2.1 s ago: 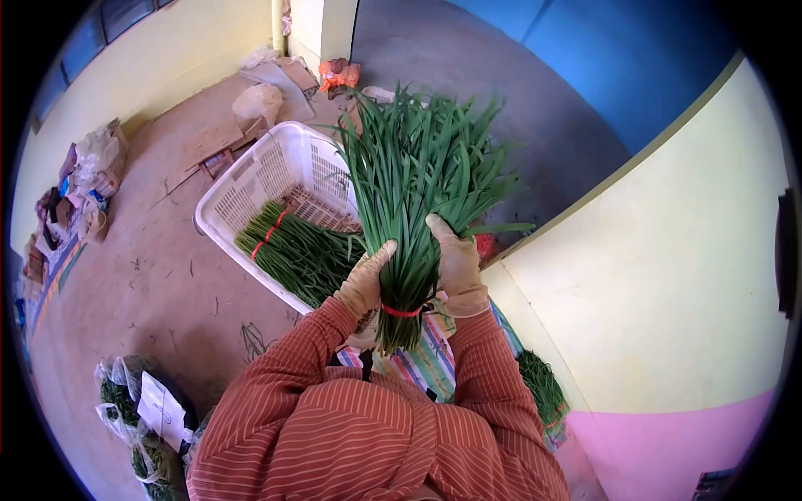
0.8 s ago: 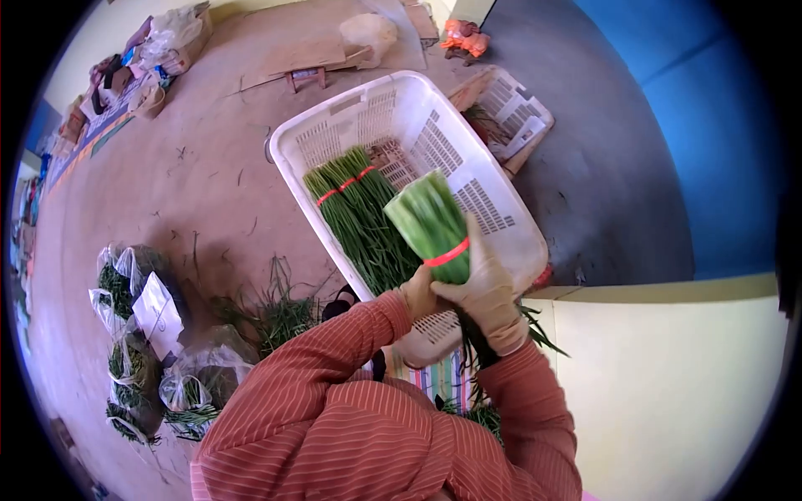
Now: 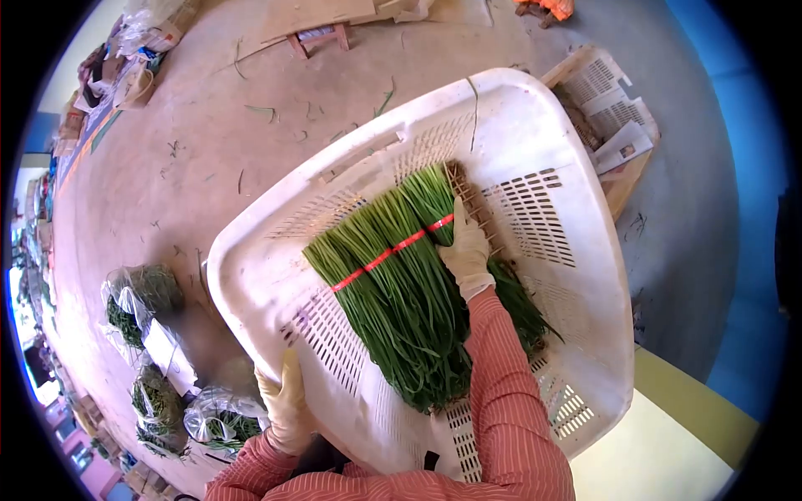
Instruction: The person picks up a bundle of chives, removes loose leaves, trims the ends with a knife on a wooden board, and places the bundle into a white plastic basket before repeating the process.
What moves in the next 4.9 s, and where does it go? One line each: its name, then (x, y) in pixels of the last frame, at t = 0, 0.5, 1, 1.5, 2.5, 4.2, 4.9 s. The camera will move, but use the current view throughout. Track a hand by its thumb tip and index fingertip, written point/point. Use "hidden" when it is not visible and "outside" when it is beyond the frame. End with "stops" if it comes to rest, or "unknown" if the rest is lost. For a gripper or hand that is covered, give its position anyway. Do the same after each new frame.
chive bundle with red band: hidden hidden hidden (434, 436) (460, 482) outside (533, 499)
left hand: (293, 357)/(283, 334) (291, 353)/(290, 329) (454, 440)/(443, 402) (516, 479)/(504, 457) (511, 470)/(517, 449) outside outside
right hand: (439, 251)/(463, 203) (413, 254)/(450, 218) outside (409, 453)/(412, 460) outside/(461, 497) unknown

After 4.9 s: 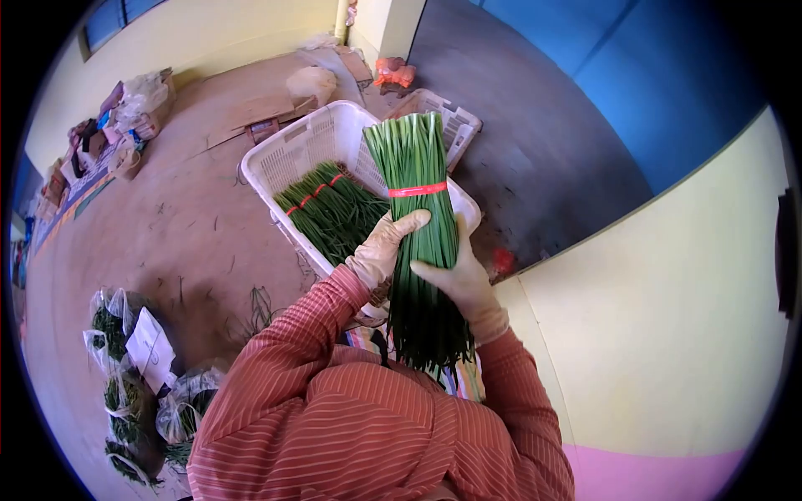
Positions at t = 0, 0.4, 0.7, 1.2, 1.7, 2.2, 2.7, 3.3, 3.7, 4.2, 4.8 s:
chive bundle with red band: (422, 240) (417, 243) (414, 255) (443, 318) (417, 382) (451, 372) (454, 356) stops
chive bundle with knotted red band: hidden hidden hidden hidden hidden (447, 459) (447, 459) (439, 469) (476, 462) (536, 477) (598, 477)
left hand: (425, 212)/(435, 204) (401, 209)/(409, 208) (402, 218)/(410, 222) (481, 323)/(491, 305) (444, 415)/(452, 417) (394, 381)/(400, 366) (396, 382)/(405, 373) (399, 396)/(406, 387) (482, 446)/(462, 461) (536, 468)/(546, 461) (606, 485)/(619, 460)
right hand: (418, 263)/(454, 215) (473, 340)/(477, 339) (518, 310)/(523, 303) (537, 332)/(580, 313) (439, 447)/(467, 420) (451, 389)/(455, 393) (423, 463)/(435, 481) (412, 465)/(410, 473) (455, 472)/(449, 459) (523, 483)/(560, 473) (602, 489)/(628, 485)

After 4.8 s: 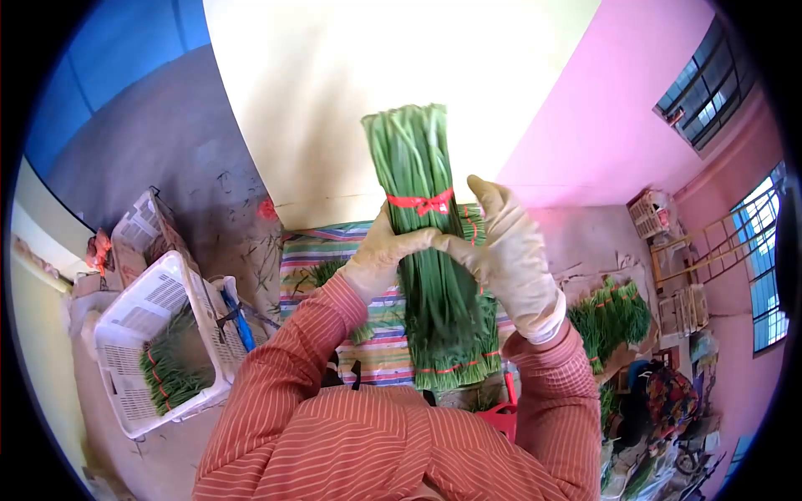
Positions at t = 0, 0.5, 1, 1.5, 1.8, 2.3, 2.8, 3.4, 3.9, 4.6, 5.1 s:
chive bundle with knotted red band: (426, 238) (435, 255) (453, 199) (429, 194) (430, 196) (439, 197) (448, 261) (389, 234) (309, 221) (318, 211) (351, 245)
left hand: (440, 233)/(429, 190) (463, 263)/(452, 206) (446, 172)/(447, 141) (457, 189)/(415, 137) (459, 195)/(423, 150) (454, 215)/(416, 155) (385, 250)/(397, 226) (373, 244)/(392, 231) (283, 211)/(311, 202) (322, 264)/(326, 228) (329, 266)/(347, 263)
right hand: (441, 242)/(467, 192) (464, 227)/(481, 222) (486, 193)/(480, 217) (495, 192)/(499, 182) (493, 188)/(489, 178) (467, 204)/(462, 219) (437, 294)/(437, 223) (450, 307)/(454, 282) (334, 287)/(338, 265) (325, 248)/(360, 214) (362, 241)/(366, 232)

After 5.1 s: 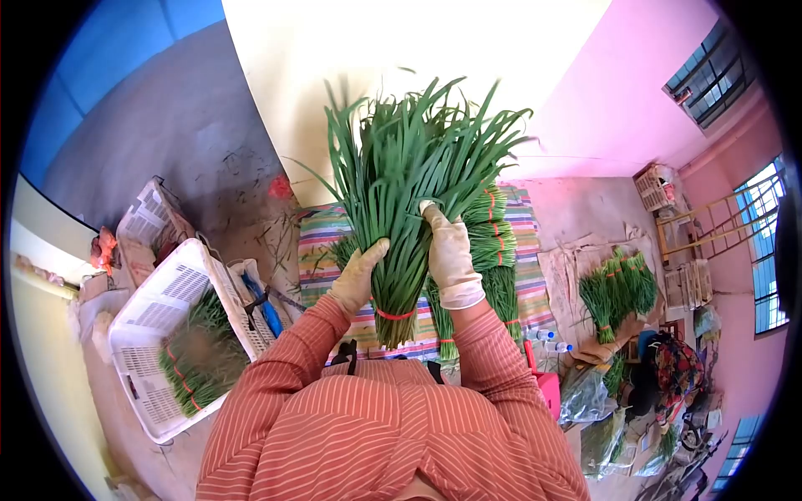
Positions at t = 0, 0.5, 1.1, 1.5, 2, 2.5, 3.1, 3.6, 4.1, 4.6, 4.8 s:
chive bundle with knotted red band: (403, 219) (364, 216) (337, 202) (308, 202) (296, 248) (216, 315) (169, 314) (190, 324) stops
left hand: (383, 242)/(396, 238) (345, 220)/(361, 204) (293, 191)/(335, 189) (285, 223)/(316, 213) (275, 242)/(298, 241) (181, 310)/(185, 285) (179, 333)/(181, 333) (185, 342)/(181, 342) (190, 349)/(181, 341) (186, 344)/(178, 334) (205, 347)/(199, 334)
right hand: (418, 215)/(419, 205) (434, 222)/(448, 211) (342, 283)/(351, 238) (326, 280)/(346, 228) (284, 301)/(251, 300) (188, 348)/(146, 321) (150, 336)/(130, 321) (183, 340)/(170, 327) (176, 339)/(167, 327) (148, 392)/(146, 384) (185, 383)/(188, 382)

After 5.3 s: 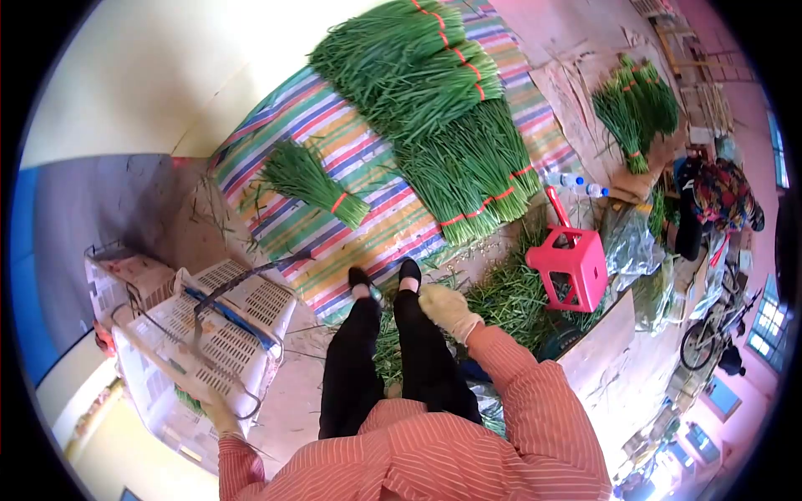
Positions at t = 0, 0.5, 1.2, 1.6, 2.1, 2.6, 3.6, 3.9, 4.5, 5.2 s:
chive bundle with knotted red band: hidden (496, 166) (496, 193) (439, 230) (218, 362) (231, 471) outside outside (181, 492) (220, 418)
left hand: (209, 385)/(203, 383) (186, 400)/(186, 399) (330, 309)/(319, 309) (378, 214)/(418, 192) (133, 362)/(177, 222) (203, 461)/(183, 398) (210, 486)/(193, 456) (214, 499)/(190, 456) (179, 485)/(180, 468) (241, 407)/(232, 399)
right hand: (421, 297)/(423, 292) (501, 216)/(519, 202) (491, 230)/(480, 231) (487, 298)/(444, 299) (409, 452)/(332, 348) (366, 461)/(247, 420) outside/(221, 476) (194, 500)/(208, 497) (195, 476)/(176, 462) (259, 386)/(236, 370)

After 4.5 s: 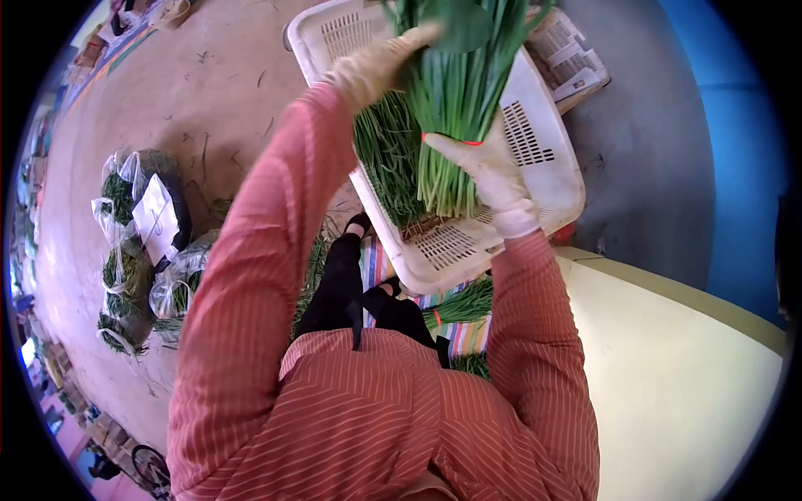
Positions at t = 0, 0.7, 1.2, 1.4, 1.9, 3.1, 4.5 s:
chive bundle with knotted red band: (456, 94) (394, 161) (409, 173) (410, 175) hidden hidden (408, 192)
chive bundle with knotted red tie: hidden hidden hidden hidden (484, 410) (395, 380) (541, 399)
left hand: (435, 31)/(432, 41) (385, 172)/(396, 163) (373, 177)/(396, 164) (369, 175)/(396, 162) (506, 252)/(498, 232) unknown
right hand: (431, 145)/(463, 96) (388, 220)/(413, 188) (389, 218)/(410, 197) (393, 209)/(403, 203) (470, 297)/(483, 289) (369, 373)/(373, 392) (510, 423)/(504, 405)

